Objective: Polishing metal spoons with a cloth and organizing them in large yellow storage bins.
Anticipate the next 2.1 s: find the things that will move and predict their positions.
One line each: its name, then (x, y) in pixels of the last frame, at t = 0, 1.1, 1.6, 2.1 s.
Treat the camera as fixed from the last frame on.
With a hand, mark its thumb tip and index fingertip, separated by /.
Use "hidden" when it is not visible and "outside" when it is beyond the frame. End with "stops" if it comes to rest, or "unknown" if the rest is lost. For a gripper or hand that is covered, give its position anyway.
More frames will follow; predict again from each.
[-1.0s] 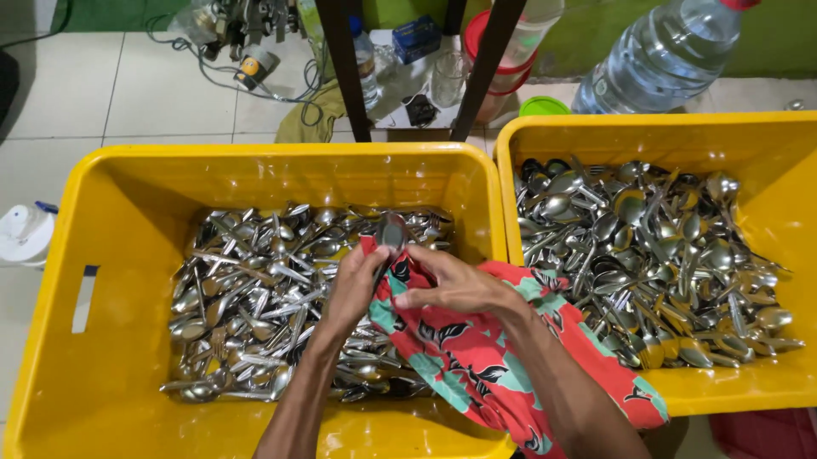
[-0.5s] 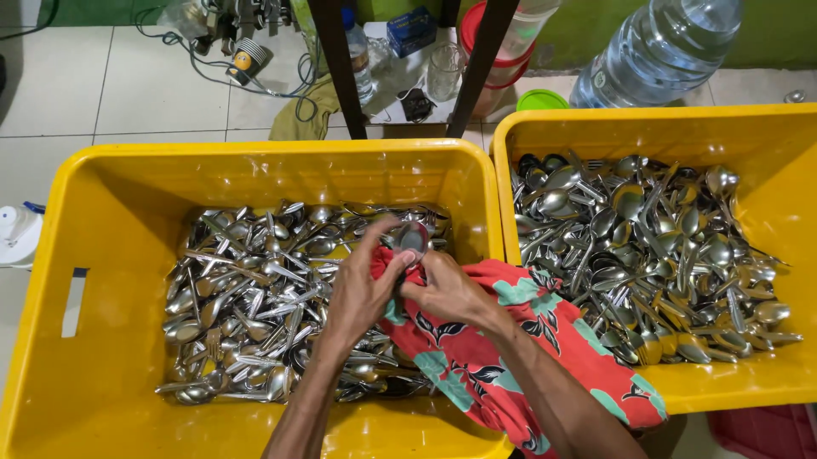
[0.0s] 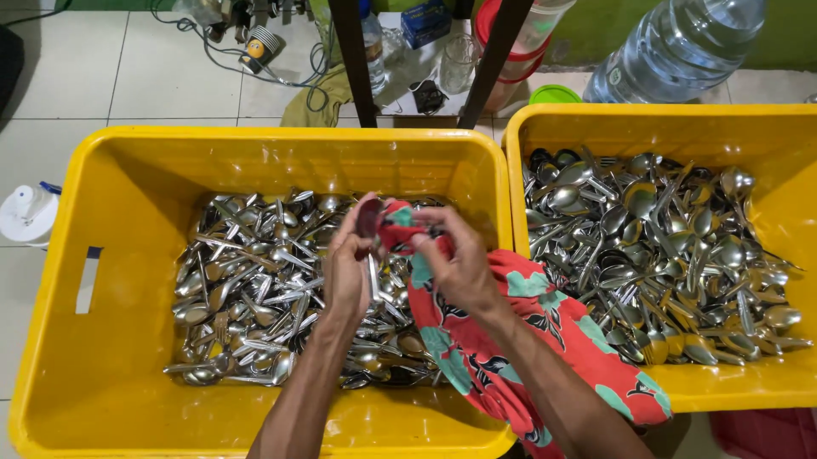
metal spoon: (370, 226) (401, 237) (406, 262) (411, 286)
left hand: (367, 236)/(372, 197) (398, 231)/(405, 201) (399, 240)/(400, 196) (395, 233)/(406, 209)
right hand: (412, 239)/(408, 226) (413, 247)/(404, 230) (418, 243)/(411, 230) (413, 216)/(415, 207)

